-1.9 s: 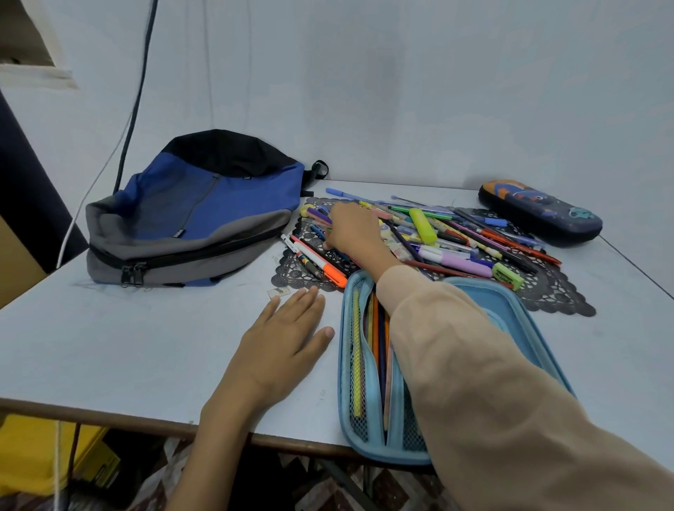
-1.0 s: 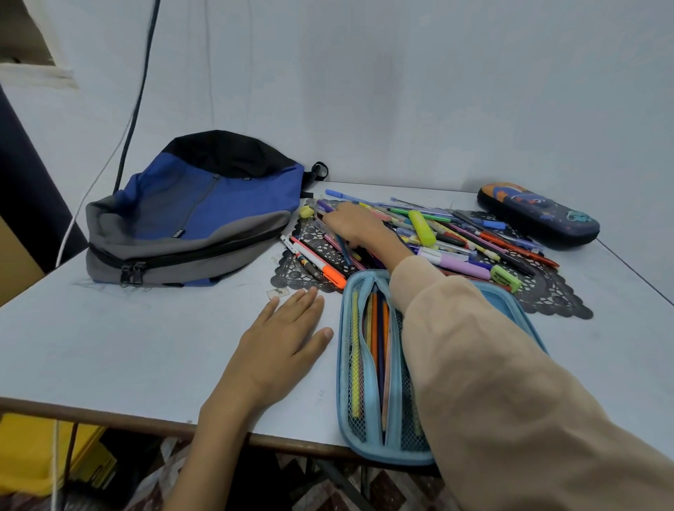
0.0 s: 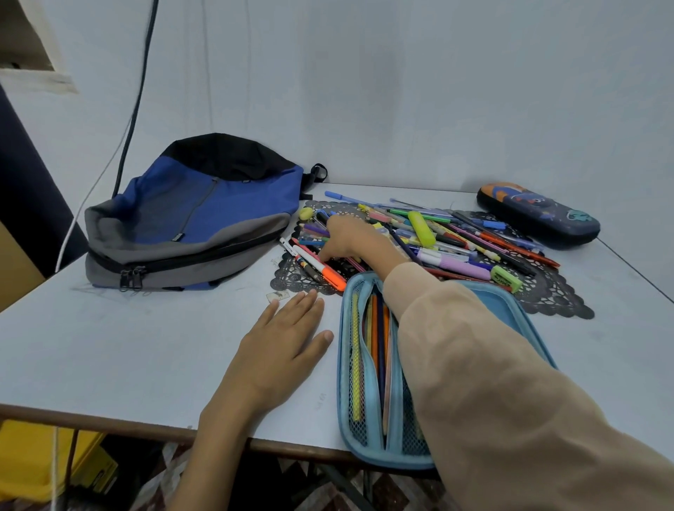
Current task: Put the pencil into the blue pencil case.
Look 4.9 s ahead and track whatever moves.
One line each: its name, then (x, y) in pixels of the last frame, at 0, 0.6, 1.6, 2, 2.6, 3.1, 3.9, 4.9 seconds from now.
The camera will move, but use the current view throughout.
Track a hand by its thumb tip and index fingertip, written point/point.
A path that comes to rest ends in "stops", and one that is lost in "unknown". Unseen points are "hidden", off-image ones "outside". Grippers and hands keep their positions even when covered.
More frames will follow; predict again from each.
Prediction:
bunch of red, blue and purple colored pencils: (341, 241) (339, 225) (336, 234) (401, 199) (452, 201) (448, 225) (489, 143) (437, 206)
left hand: (329, 328)/(324, 288) (329, 328)/(324, 288) (326, 333)/(324, 286) (327, 333)/(324, 286) (328, 333)/(324, 286) (329, 332)/(324, 288) (309, 264)/(326, 252) (414, 247)/(435, 236)
right hand: (320, 256)/(332, 243) (321, 221)/(335, 230) (317, 234)/(326, 232) (375, 191)/(386, 200) (416, 214)/(436, 224) (423, 233)/(439, 234) (484, 96)/(477, 140) (401, 159)/(406, 188)

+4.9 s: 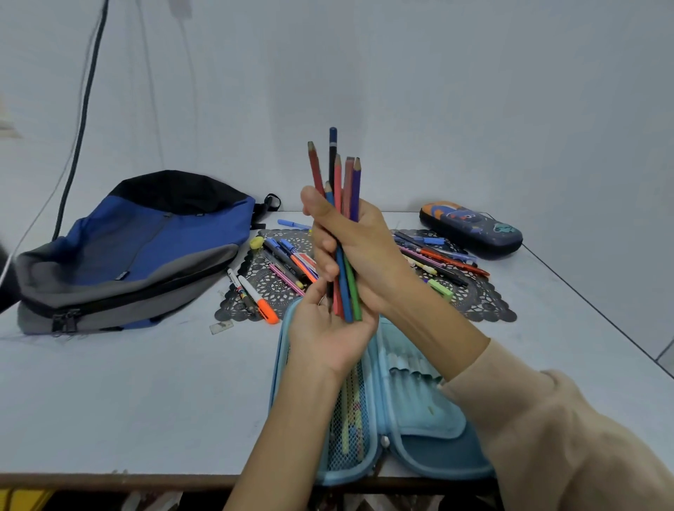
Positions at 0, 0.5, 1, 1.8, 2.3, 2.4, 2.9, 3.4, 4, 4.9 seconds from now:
bunch of red, blue and purple colored pencils: (341, 232) (345, 236) (337, 241) (332, 239) (332, 238) (334, 239) (365, 247) (320, 304) (307, 344) (312, 358)
left hand: (337, 269)/(351, 258) (333, 276)/(348, 264) (335, 277)/(348, 268) (334, 271)/(338, 257) (333, 281)/(336, 260) (334, 278)/(338, 261) (301, 309)/(303, 298) (294, 338)/(295, 315) (291, 336)/(285, 304) (285, 335)/(289, 315)
right hand: (302, 193)/(313, 218) (297, 207)/(316, 222) (294, 244)/(305, 246) (282, 264)/(311, 255) (281, 234)/(306, 256) (283, 234)/(317, 257) (327, 217)/(353, 242) (292, 251)/(302, 275) (296, 285)/(294, 299) (300, 285)/(302, 283)

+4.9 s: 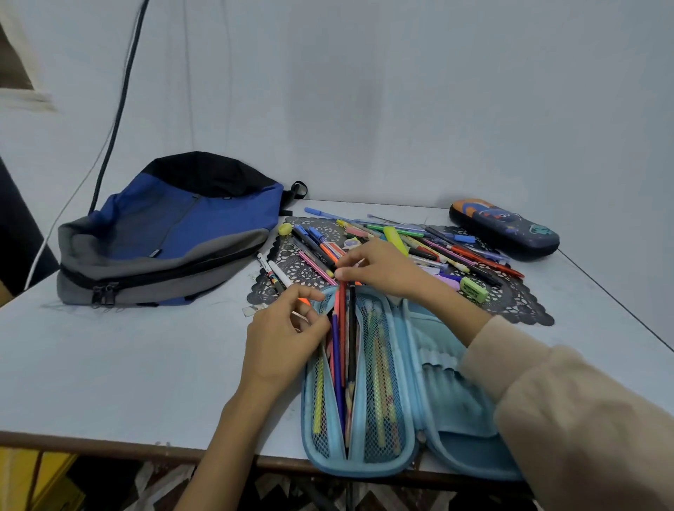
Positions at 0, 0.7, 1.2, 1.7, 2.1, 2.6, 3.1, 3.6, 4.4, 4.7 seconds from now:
bunch of red, blue and purple colored pencils: (343, 348) (342, 368) (342, 368) (339, 367) (340, 370) (339, 372) (340, 374) (341, 371) stops
left hand: (322, 322)/(327, 303) (323, 318)/(329, 301) (331, 317)/(329, 299) (331, 306)/(330, 284) (328, 306)/(329, 282) (335, 304)/(331, 288) (343, 358)/(353, 315) (354, 354)/(354, 318) (355, 369)/(349, 297) (350, 341)/(341, 290)
right hand: (335, 274)/(335, 272) (336, 296)/(326, 285) (336, 319)/(331, 288) (336, 322)/(336, 295) (338, 325)/(331, 301) (326, 328)/(335, 308) (364, 365)/(353, 353) (352, 379)/(349, 374) (351, 400)/(344, 392) (351, 398)/(350, 382)

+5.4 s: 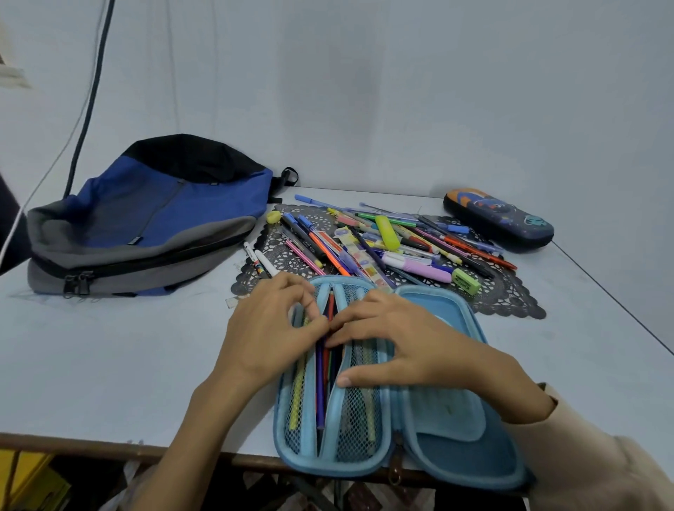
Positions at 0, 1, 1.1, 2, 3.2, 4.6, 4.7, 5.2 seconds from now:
bunch of yellow, black and green pencils: hidden hidden hidden hidden hidden (464, 246) (462, 235) (472, 232)
left hand: (326, 320)/(315, 324) (268, 325)/(276, 295) (255, 339)/(259, 293) (255, 342)/(258, 292) (254, 342)/(256, 289) (265, 340)/(261, 292) (263, 339)/(261, 292) (258, 343)/(261, 292)
right hand: (335, 378)/(322, 345) (360, 342)/(338, 341) (367, 325)/(348, 318) (303, 256)/(312, 255) (413, 240)/(404, 237) (446, 262)/(435, 259) (450, 257)/(439, 249) (457, 240)/(458, 240)

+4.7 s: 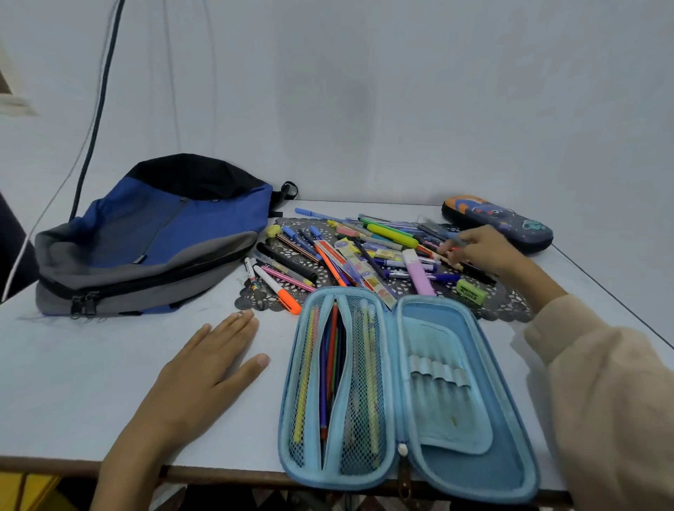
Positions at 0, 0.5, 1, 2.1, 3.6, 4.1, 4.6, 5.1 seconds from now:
bunch of yellow, black and green pencils: (461, 242) (470, 238) (467, 250) (461, 241) (438, 238) (437, 236) (437, 240) (444, 232)
right hand: (450, 264)/(439, 257) (457, 247)/(457, 247) (450, 258)/(456, 254) (440, 241)/(454, 250) (427, 246)/(437, 251) (425, 247)/(434, 250) (421, 246)/(438, 244) (430, 235)/(442, 241)

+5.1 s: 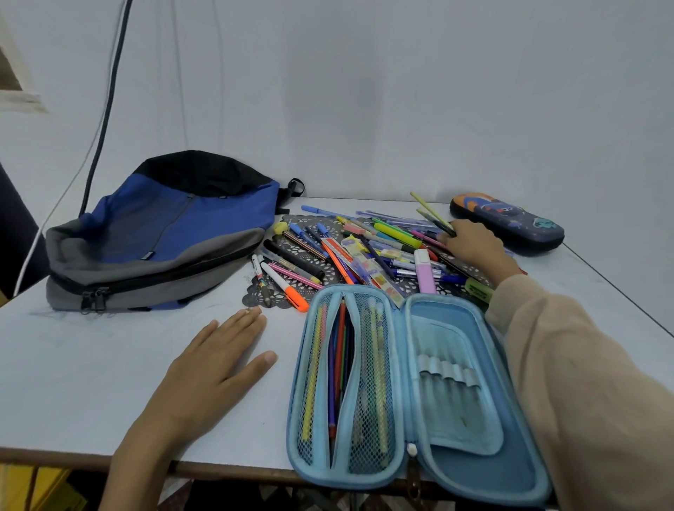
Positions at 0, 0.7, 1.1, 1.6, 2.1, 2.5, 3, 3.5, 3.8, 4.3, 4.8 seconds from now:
bunch of yellow, black and green pencils: (453, 230) (447, 232) (384, 213) (389, 230) (390, 230) (394, 230) (395, 232) (389, 232) (392, 217) (400, 211) (402, 228)
right hand: (439, 233)/(450, 239) (423, 243)/(446, 247) (380, 231)/(380, 228) (396, 232)/(399, 229) (399, 234)/(400, 228) (397, 231)/(403, 224) (384, 245)/(399, 241) (381, 248)/(393, 245) (387, 225)/(398, 228) (392, 215)/(401, 218) (404, 231)/(409, 228)

